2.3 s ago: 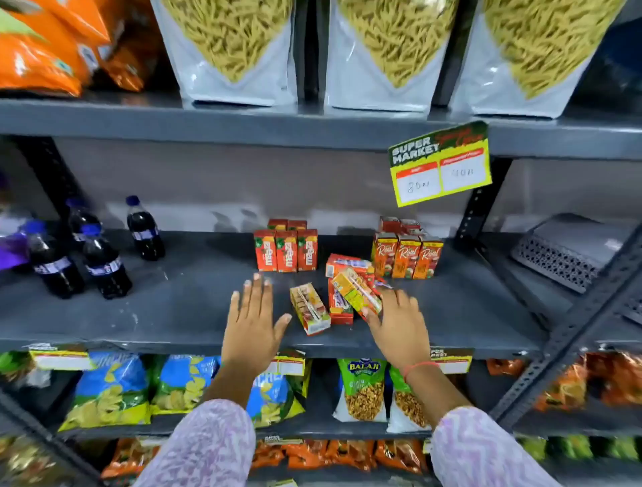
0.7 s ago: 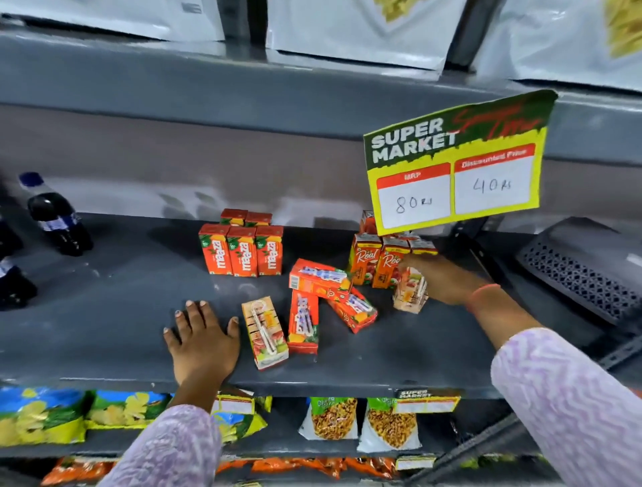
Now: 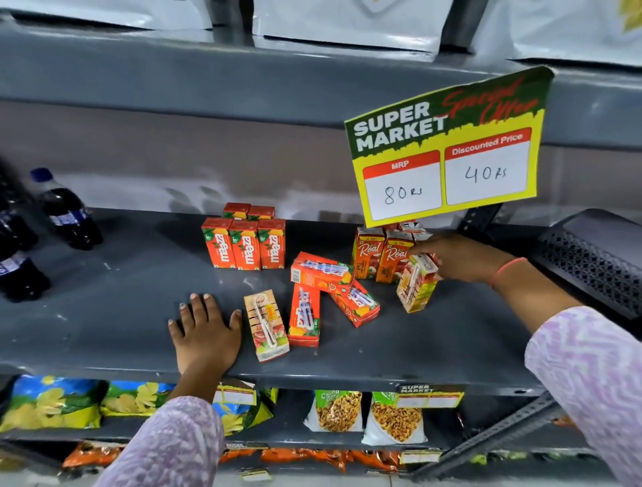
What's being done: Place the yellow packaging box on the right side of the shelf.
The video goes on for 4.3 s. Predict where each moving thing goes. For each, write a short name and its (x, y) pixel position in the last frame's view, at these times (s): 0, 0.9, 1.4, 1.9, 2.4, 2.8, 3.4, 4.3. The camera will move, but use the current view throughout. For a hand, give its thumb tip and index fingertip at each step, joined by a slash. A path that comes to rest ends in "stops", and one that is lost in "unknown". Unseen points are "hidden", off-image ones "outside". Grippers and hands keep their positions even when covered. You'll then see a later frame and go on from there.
yellow Real juice carton: (267, 324) (267, 324) (258, 316) (318, 367) (389, 281) (368, 292) (373, 284) (375, 285)
right hand: (434, 274)/(408, 250) (336, 265)/(355, 265) (243, 343)/(271, 319) (330, 374)/(328, 354) (406, 263)/(379, 257) (385, 278)/(357, 266) (389, 271)/(364, 253) (379, 273)/(390, 258)

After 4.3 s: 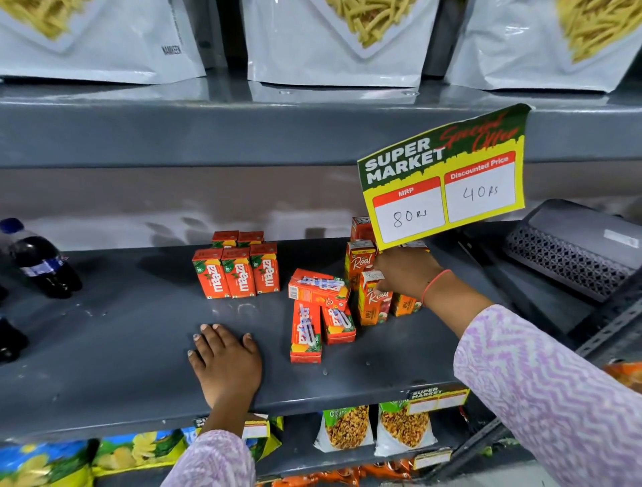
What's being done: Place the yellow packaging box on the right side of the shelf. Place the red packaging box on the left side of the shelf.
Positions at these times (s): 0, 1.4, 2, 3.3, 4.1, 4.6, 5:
yellow Real juice carton: (374, 297) (342, 293) stops
red Maaza juice carton: (319, 287) (210, 302) stops
red Maaza juice carton: (306, 332) (306, 332) (306, 332) (301, 324) (269, 317) (255, 299) (248, 301)
left hand: (242, 334)/(210, 323) (169, 343)/(129, 336) stops
right hand: (376, 284)/(383, 268) (201, 283)/(191, 278) (212, 278)/(190, 281) (285, 335)/(300, 321) (279, 317)/(276, 292) (258, 282)/(230, 275) (253, 281)/(233, 275)

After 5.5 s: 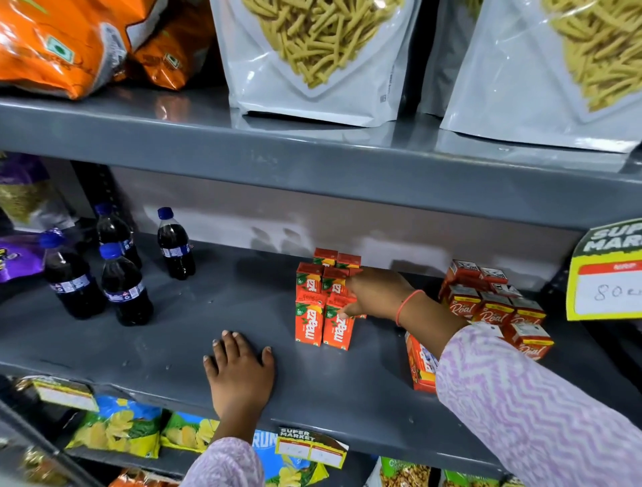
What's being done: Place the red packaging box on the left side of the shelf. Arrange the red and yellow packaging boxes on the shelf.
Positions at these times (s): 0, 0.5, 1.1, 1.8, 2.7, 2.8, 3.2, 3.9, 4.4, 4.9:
yellow Real juice carton: (485, 332) (485, 332) (485, 332) (485, 332) (485, 332) (485, 332) (485, 332) (485, 332) (485, 332) (473, 345)
red Maaza juice carton: (310, 318) (310, 318) (310, 318) (310, 318) (310, 318) (310, 318) (310, 315) (299, 347) stops
red Maaza juice carton: (339, 322) (339, 322) (339, 322) (339, 322) (339, 322) (339, 322) (338, 319) (330, 353) stops
red Maaza juice carton: (422, 363) (425, 359) (376, 379) (374, 329) (370, 326) (369, 326) (367, 323) (363, 357) stops
left hand: (264, 345)/(232, 329) (264, 347)/(230, 330) (264, 347)/(230, 331) (264, 346)/(232, 329) (265, 346)/(235, 327) (284, 347)/(256, 319) (322, 331)/(310, 324) (310, 369)/(297, 372) (453, 395)/(416, 360) (485, 367)/(468, 347)
right hand: (339, 312)/(353, 294) (418, 363)/(438, 373) (397, 385)/(406, 358) (379, 312)/(356, 298) (372, 322)/(381, 298) (369, 334)/(388, 306) (342, 337)/(372, 316) (339, 372)/(365, 359) (513, 400)/(531, 399) (500, 375)/(506, 359)

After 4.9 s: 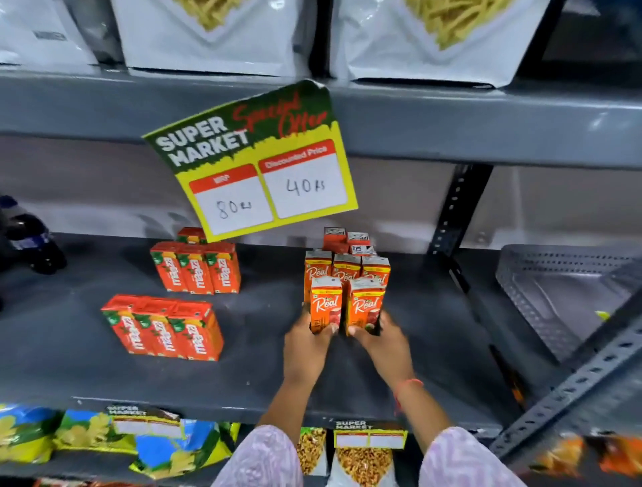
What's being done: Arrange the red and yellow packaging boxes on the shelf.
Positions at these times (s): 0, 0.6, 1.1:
yellow Real juice carton: (364, 305) (368, 319) (367, 348)
yellow Real juice carton: (326, 305) (333, 318) (331, 343)
left hand: (333, 324)/(324, 308) (330, 337)/(328, 326) (325, 364)/(323, 359)
right hand: (348, 330)/(359, 315) (346, 339)/(367, 330) (343, 368)/(367, 361)

